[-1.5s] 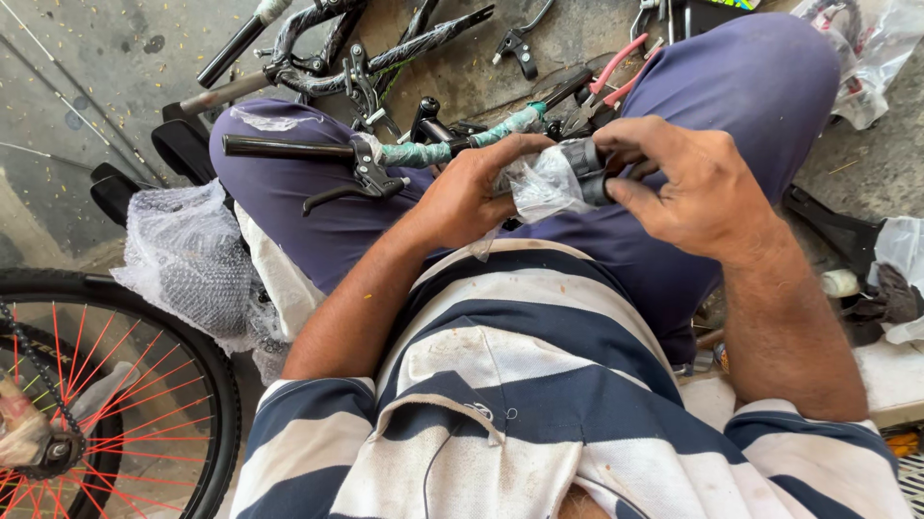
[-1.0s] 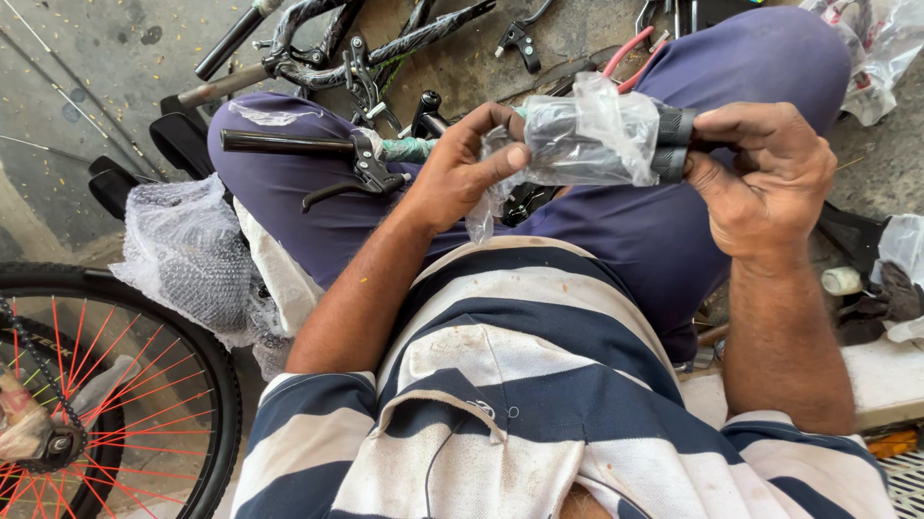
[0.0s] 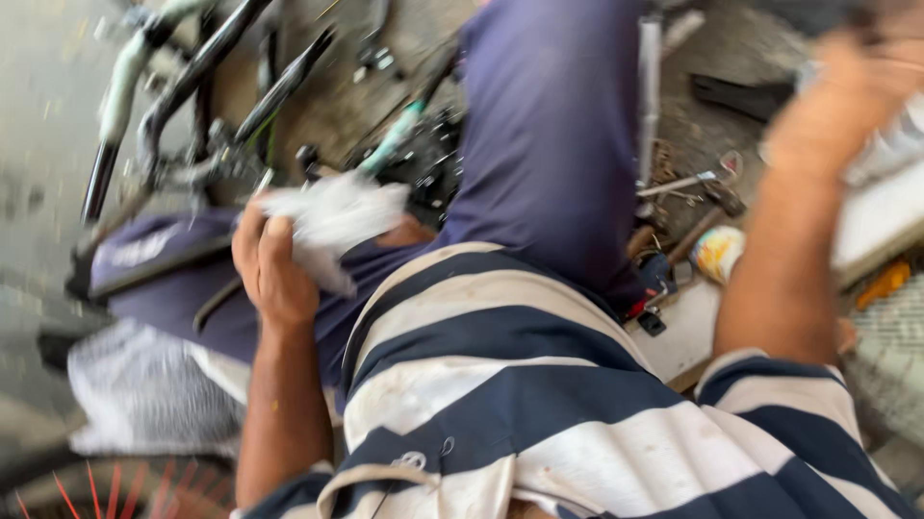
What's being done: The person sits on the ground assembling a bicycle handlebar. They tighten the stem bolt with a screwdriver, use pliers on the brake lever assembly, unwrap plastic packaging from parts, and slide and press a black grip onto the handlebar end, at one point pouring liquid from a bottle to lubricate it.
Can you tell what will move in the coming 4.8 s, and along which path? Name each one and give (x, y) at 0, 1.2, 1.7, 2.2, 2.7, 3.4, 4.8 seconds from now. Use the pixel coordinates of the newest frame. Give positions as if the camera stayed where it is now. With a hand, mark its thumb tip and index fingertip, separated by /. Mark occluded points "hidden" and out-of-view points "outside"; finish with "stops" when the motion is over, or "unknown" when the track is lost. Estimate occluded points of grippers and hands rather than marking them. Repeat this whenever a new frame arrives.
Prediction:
white woven sack: (219, 371) (267, 384) (289, 346) (265, 366) (279, 382) (267, 372) (223, 424)
left hand: (284, 219)/(298, 215) (215, 343)/(188, 336) (332, 374)/(297, 373) (357, 385)/(355, 393) (411, 404)/(405, 402) (365, 321)/(358, 310) outside

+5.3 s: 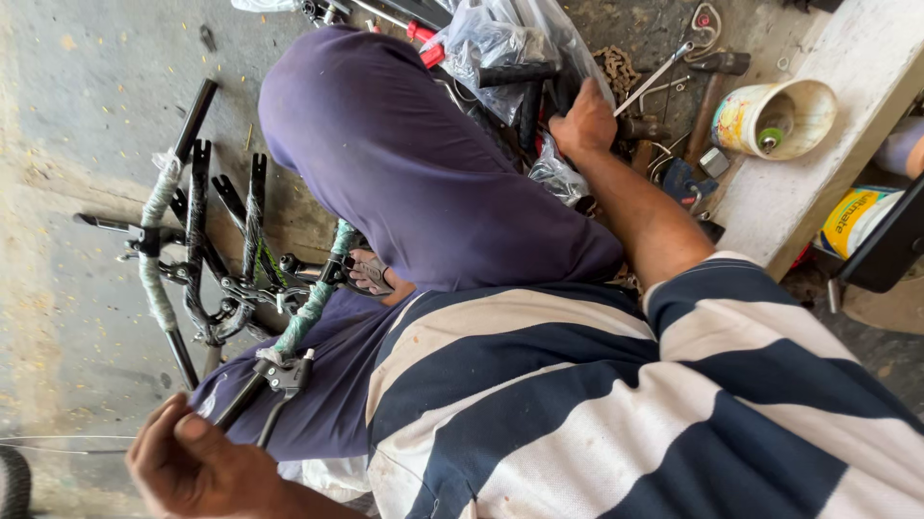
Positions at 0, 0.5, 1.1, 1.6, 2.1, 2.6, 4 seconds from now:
black rubber grip: (563, 92) (439, 171) (332, 257) (296, 252) (252, 242) (231, 262) (217, 299)
plastic bottle with green nozzle cap: (774, 124) (774, 124) (800, 113) (818, 106) (602, 21) (160, 438) (131, 462)
left hand: (190, 424)/(180, 416) (411, 252)/(404, 229) (364, 273)/(329, 235) (310, 262)/(292, 225) (247, 260)/(243, 224) (216, 271)/(232, 237) (207, 299)/(224, 267)
right hand: (559, 114)/(586, 90) (480, 185)/(471, 158) (782, 66)/(799, 56) (837, 92)/(867, 75) (676, 5)/outside (314, 275)/(223, 194) (296, 277)/(193, 238)

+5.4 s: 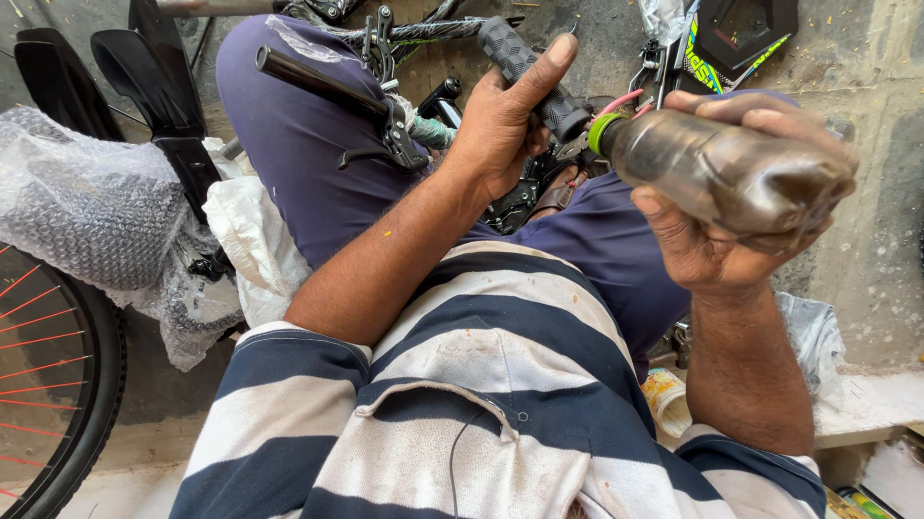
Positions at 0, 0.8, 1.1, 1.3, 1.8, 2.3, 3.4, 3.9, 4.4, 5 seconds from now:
black rubber grip: (534, 79) (520, 100) (463, 71) (479, 62) (588, 105) (679, 10) outside outside outside outside
plastic bottle with green nozzle cap: (729, 173) (846, 246) (705, 397) (659, 446) hidden hidden hidden hidden hidden outside
black handlebar with green wrap and brake lever: (439, 136) (439, 136) (439, 136) (439, 136) (439, 136) (439, 136) (723, 44) (726, 49) (650, 133) (651, 154)
left hand: (561, 48)/(558, 79) (523, 48)/(520, 82) (444, 21)/(469, 88) (466, 18)/(486, 78) (591, 49)/(590, 91) (353, 104)/(274, 52) outside outside outside outside/(884, 27)
right hand: (640, 196)/(759, 116) (837, 263)/(882, 246) unknown

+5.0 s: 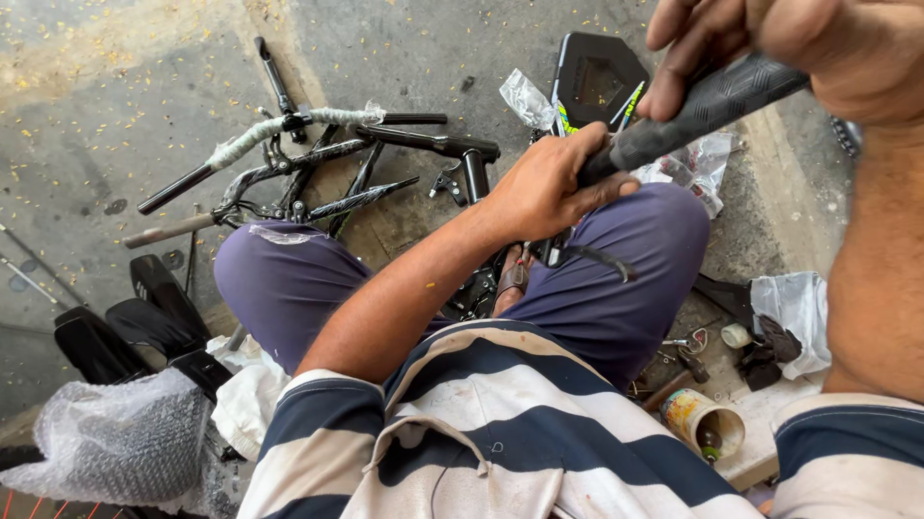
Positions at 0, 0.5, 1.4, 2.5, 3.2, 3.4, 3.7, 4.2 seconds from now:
black rubber grip: (715, 105) (711, 78) hidden hidden (597, 91) (589, 88) (600, 111) (596, 110)
black handlebar with green wrap and brake lever: (546, 238) (551, 229) (569, 159) (555, 164) (528, 142) (526, 143) (534, 143) (526, 149)
left hand: (632, 189)/(596, 165) (628, 175)/(591, 154) (613, 101)/(607, 55) (597, 152)/(597, 96) (584, 142)/(606, 70) (573, 145)/(598, 69) (591, 158)/(608, 86) (614, 153)/(616, 107)
right hand: (740, 58)/(666, 31) (793, 68)/outside (529, 88)/(533, 46) (518, 143)/(487, 37) (556, 105)/(577, 34) (547, 100)/(570, 39) (552, 136)/(570, 65) (597, 176)/(653, 66)

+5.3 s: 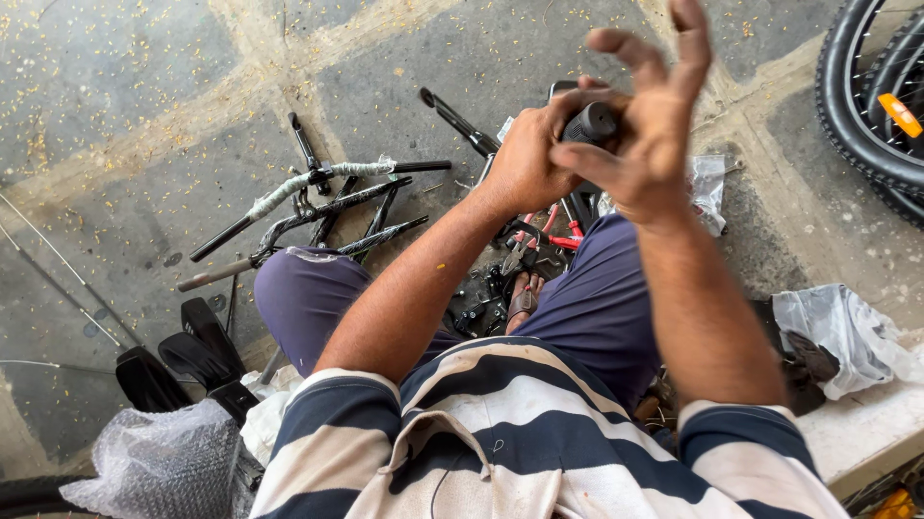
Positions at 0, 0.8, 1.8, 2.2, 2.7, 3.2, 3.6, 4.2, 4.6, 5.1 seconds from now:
black rubber grip: (591, 125) (557, 122) (578, 138) (582, 143) (583, 143) (577, 136) (578, 133) (573, 135) (569, 132) (577, 138)
black handlebar with green wrap and brake lever: (527, 173) (484, 170) (489, 176) (490, 177) (491, 174) (487, 172) stops
left hand: (593, 155)/(597, 115) (563, 154)/(553, 99) (581, 158)/(580, 118) (587, 163)/(585, 123) (590, 166)/(584, 119) (587, 157)/(580, 115) (585, 149)/(577, 113) (580, 155)/(574, 114) (575, 153)/(569, 112) (593, 155)/(573, 116)
right hand: (563, 155)/(679, 32) (518, 142)/(632, 39) (565, 168)/(651, 112) (573, 177)/(673, 114) (570, 173)/(705, 84) (566, 165)/(701, 70) (563, 164)/(688, 70) (564, 163)/(659, 69) (563, 156)/(657, 66) (588, 183)/(690, 73)

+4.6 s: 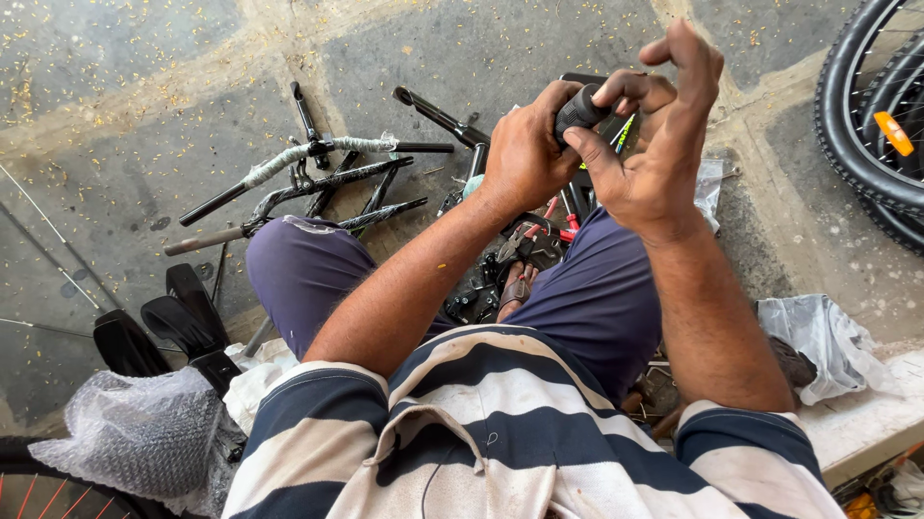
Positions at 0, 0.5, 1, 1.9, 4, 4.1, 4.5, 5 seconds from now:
black rubber grip: (582, 112) (588, 126) (577, 106) (282, 184) (177, 242) (172, 245) (191, 242) (270, 220)
black rubber grip: hidden hidden hidden hidden (594, 312) (594, 312) (584, 305) (639, 245)
black handlebar with green wrap and brake lever: (487, 151) (490, 155) (483, 151) (396, 229) (347, 261) (341, 262) (356, 257) (400, 238)
left hand: (584, 136)/(582, 94) (602, 139)/(586, 98) (592, 125)/(575, 87) (310, 185)/(309, 183) (438, 291)/(441, 278) (428, 293)/(429, 280) (424, 284)/(421, 275) (488, 243)/(487, 225)
right hand: (574, 136)/(680, 44) (599, 163)/(714, 52) (599, 183)/(707, 52) (608, 176)/(558, 151) unknown

